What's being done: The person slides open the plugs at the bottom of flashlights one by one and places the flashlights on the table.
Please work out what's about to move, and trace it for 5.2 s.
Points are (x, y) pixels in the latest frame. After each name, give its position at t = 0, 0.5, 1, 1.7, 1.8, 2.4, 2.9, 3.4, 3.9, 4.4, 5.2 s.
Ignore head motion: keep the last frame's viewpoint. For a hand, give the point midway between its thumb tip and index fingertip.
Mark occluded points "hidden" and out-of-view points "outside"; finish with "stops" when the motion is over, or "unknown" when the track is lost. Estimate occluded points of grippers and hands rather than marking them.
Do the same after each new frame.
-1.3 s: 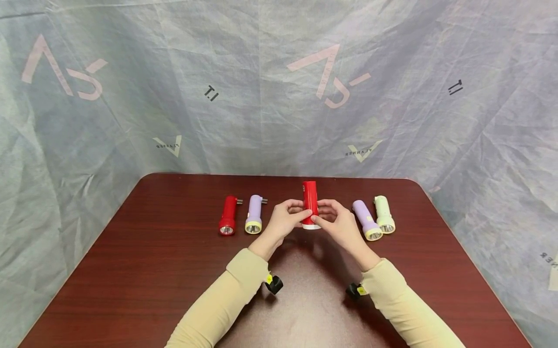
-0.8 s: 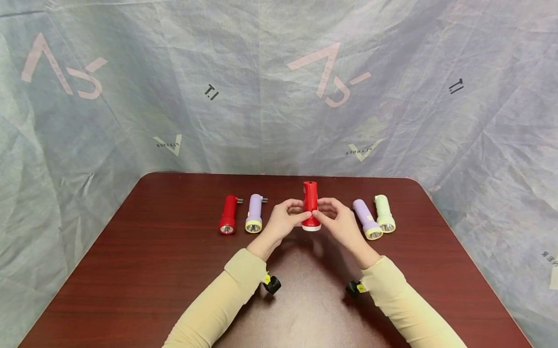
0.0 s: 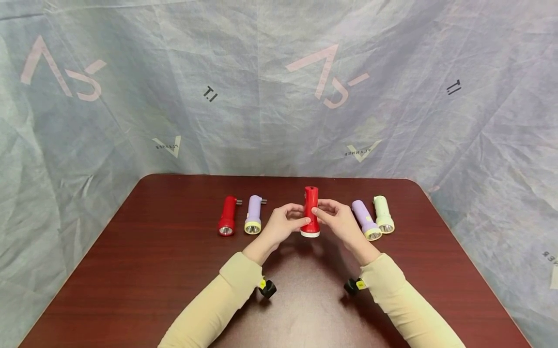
red flashlight with white rim: (311, 211) (308, 212) (307, 215) stops
left hand: (309, 215) (306, 215) (306, 207) (304, 207) (304, 207) (304, 211) (305, 211) (303, 205) (307, 204) (307, 203) (303, 200)

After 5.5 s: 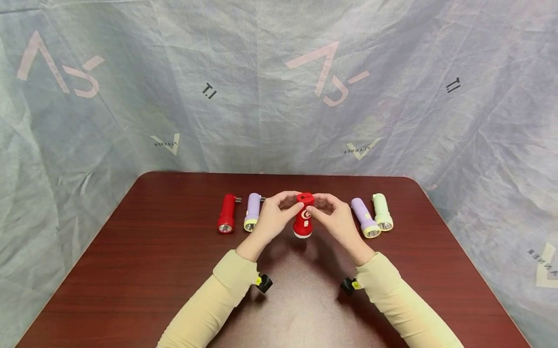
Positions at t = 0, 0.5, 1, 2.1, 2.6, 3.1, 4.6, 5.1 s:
right hand: (310, 204) (310, 204) (310, 206) (308, 208) (307, 208) (306, 209) (302, 210) (302, 211)

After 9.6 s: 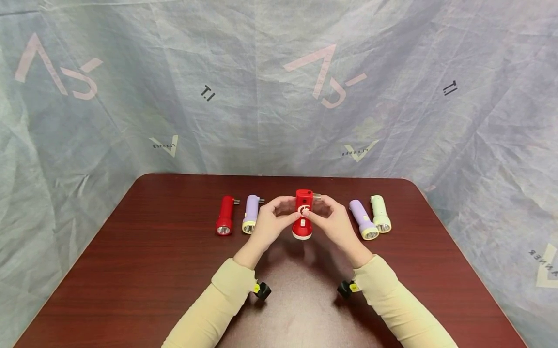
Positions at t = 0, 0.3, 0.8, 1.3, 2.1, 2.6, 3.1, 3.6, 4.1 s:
red flashlight with white rim: (303, 215) (303, 214) (305, 213) (303, 212) (299, 205) (300, 203) (299, 199) stops

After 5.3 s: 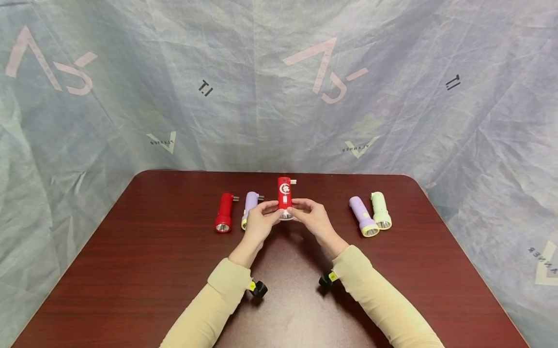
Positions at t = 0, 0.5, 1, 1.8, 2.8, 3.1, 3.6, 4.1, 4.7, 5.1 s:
red flashlight with white rim: (285, 197) (282, 203) (281, 207) (278, 210) stops
left hand: (282, 206) (280, 210) (277, 212) (274, 215) (276, 212) (280, 206) (302, 197) (323, 193) (340, 203) (350, 213)
right hand: (290, 206) (288, 210) (285, 213) (282, 216) (288, 214) (298, 208) (323, 199) (349, 198) (361, 205) (366, 207)

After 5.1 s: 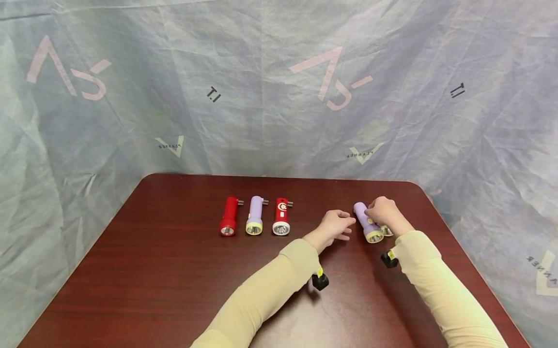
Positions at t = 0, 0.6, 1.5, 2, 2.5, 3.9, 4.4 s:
purple flashlight with yellow rim: (367, 222) (360, 221) (359, 218) (356, 213) (352, 207) (341, 204) (336, 203)
left hand: (354, 218) (357, 227) (359, 228) (356, 221) (352, 216) (341, 216) (335, 214)
right hand: (370, 213) (368, 221) (363, 217) (361, 208) (358, 202) (348, 200) (343, 198)

